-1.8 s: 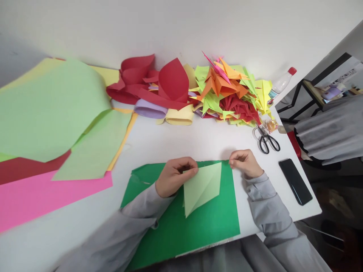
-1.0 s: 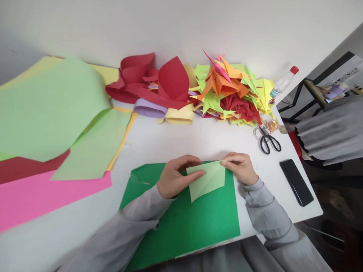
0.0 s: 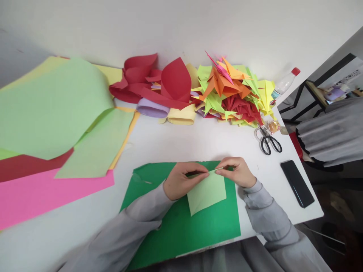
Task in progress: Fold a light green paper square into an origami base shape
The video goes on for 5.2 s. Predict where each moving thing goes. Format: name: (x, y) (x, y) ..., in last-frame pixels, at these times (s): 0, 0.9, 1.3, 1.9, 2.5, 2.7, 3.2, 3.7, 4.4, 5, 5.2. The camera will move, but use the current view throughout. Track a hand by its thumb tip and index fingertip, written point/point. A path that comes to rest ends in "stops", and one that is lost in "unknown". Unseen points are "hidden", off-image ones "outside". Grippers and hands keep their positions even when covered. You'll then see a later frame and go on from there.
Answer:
light green paper square: (206, 191) (205, 209) (207, 210) (206, 209) (208, 208) (211, 206) (212, 206) (211, 204) (219, 182) (221, 175) (221, 175)
left hand: (208, 174)/(208, 176) (212, 179)/(209, 183) (212, 179)/(209, 184) (211, 180)/(208, 185) (210, 177)/(207, 182) (210, 177)/(207, 181) (211, 176)/(207, 182) (211, 177)/(208, 182) (208, 172)/(205, 177) (205, 166)/(201, 170) (206, 166)/(199, 170)
right hand: (215, 172)/(215, 172) (210, 180)/(212, 182) (212, 179)/(213, 182) (212, 178)/(214, 183) (211, 179)/(213, 183) (212, 178)/(214, 182) (212, 179)/(214, 183) (212, 176)/(215, 180) (226, 158)/(227, 162) (232, 153)/(233, 156) (232, 153)/(233, 156)

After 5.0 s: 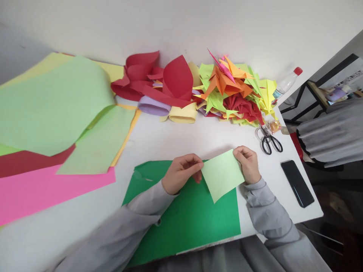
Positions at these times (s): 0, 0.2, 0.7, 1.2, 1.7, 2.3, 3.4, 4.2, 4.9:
light green paper square: (222, 174) (222, 174) (216, 193) (212, 202) (208, 203) (214, 197) (210, 188) (212, 193) (207, 178)
left hand: (207, 164)/(202, 168) (207, 164)/(200, 168) (209, 168)/(204, 169) (214, 178)/(204, 185) (212, 173)/(207, 181) (215, 169)/(210, 177) (207, 172)/(208, 175) (209, 171)/(205, 178) (200, 159)/(198, 165)
right hand: (233, 152)/(234, 155) (233, 152)/(234, 155) (222, 164)/(223, 167) (211, 175)/(214, 179) (210, 175)/(213, 179) (214, 171)/(218, 178) (210, 173)/(208, 173) (209, 175)/(207, 177) (217, 164)/(218, 166)

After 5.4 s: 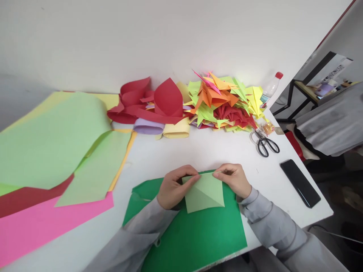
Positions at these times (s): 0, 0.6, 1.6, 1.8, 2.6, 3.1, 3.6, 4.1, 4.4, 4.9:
light green paper square: (204, 192) (204, 201) (206, 210) (205, 211) (200, 198) (203, 190) (208, 187) (200, 174) (198, 170) (198, 169)
left hand: (198, 175)/(198, 180) (204, 181)/(203, 186) (208, 181)/(203, 189) (207, 180)/(202, 190) (199, 172)/(196, 178) (195, 168)/(194, 175) (207, 179)/(207, 178) (198, 170)/(196, 168) (196, 168)/(193, 166) (194, 168)/(192, 165)
right hand: (213, 175)/(214, 176) (211, 180)/(209, 180) (207, 186)/(208, 190) (207, 184)/(208, 189) (212, 175)/(209, 177) (208, 184)/(205, 175) (206, 185)/(206, 175) (210, 179)/(212, 174) (216, 169)/(218, 166) (212, 171)/(214, 173)

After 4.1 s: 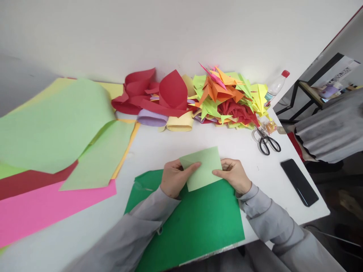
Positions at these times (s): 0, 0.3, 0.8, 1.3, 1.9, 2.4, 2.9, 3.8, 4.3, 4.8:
light green paper square: (202, 168) (201, 163) (200, 163) (201, 164) (202, 163) (204, 172) (208, 174) (209, 170) (199, 167) (205, 157)
left hand: (201, 164)/(198, 161) (198, 161)/(195, 160) (197, 161)/(194, 158) (186, 152)/(189, 162) (176, 150)/(187, 163) (206, 171)/(201, 175) (205, 168)/(204, 168) (198, 161)/(198, 167) (195, 157)/(195, 157) (206, 168)/(200, 176)
right hand: (212, 173)/(214, 168) (218, 163)/(220, 160) (214, 165)/(215, 168) (219, 160)/(219, 167) (220, 159)/(220, 165) (212, 173)/(213, 172) (213, 175)/(211, 168) (214, 170)/(212, 166) (212, 170)/(216, 175) (217, 162)/(220, 167)

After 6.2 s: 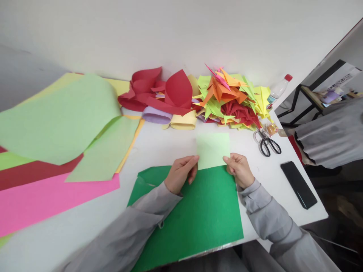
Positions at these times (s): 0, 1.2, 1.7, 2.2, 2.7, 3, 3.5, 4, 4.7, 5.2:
light green paper square: (213, 150) (208, 154) (208, 156) (209, 153) (208, 150) (215, 149) (217, 151) (216, 150) (211, 147) (210, 146)
left hand: (200, 156)/(193, 174) (210, 169)/(206, 175) (213, 173)/(207, 181) (202, 161)/(196, 170) (196, 159)/(197, 164) (208, 167)/(209, 173) (215, 174)/(209, 181) (211, 172)/(203, 179) (206, 169)/(198, 177) (206, 169)/(198, 176)
right hand: (224, 157)/(232, 167) (216, 170)/(219, 170) (211, 175)/(214, 179) (213, 174)/(217, 177) (220, 164)/(224, 167) (220, 163)/(221, 166) (212, 174)/(213, 170) (218, 168)/(222, 164) (227, 160)/(230, 154) (230, 157)/(233, 153)

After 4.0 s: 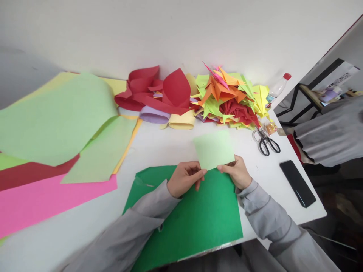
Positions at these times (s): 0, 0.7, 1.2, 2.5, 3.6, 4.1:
light green paper square: (214, 150) (210, 147) (209, 146) (204, 153) (203, 153) (208, 149)
left hand: (210, 171)/(202, 179) (205, 169)/(197, 176) (205, 168)/(196, 176) (213, 177)/(206, 182) (210, 175)/(203, 179) (203, 167)/(200, 172)
right hand: (217, 167)/(221, 164) (226, 159)/(229, 154) (229, 157)/(232, 153) (209, 183)/(209, 174) (213, 180)/(218, 173) (219, 173)/(223, 169)

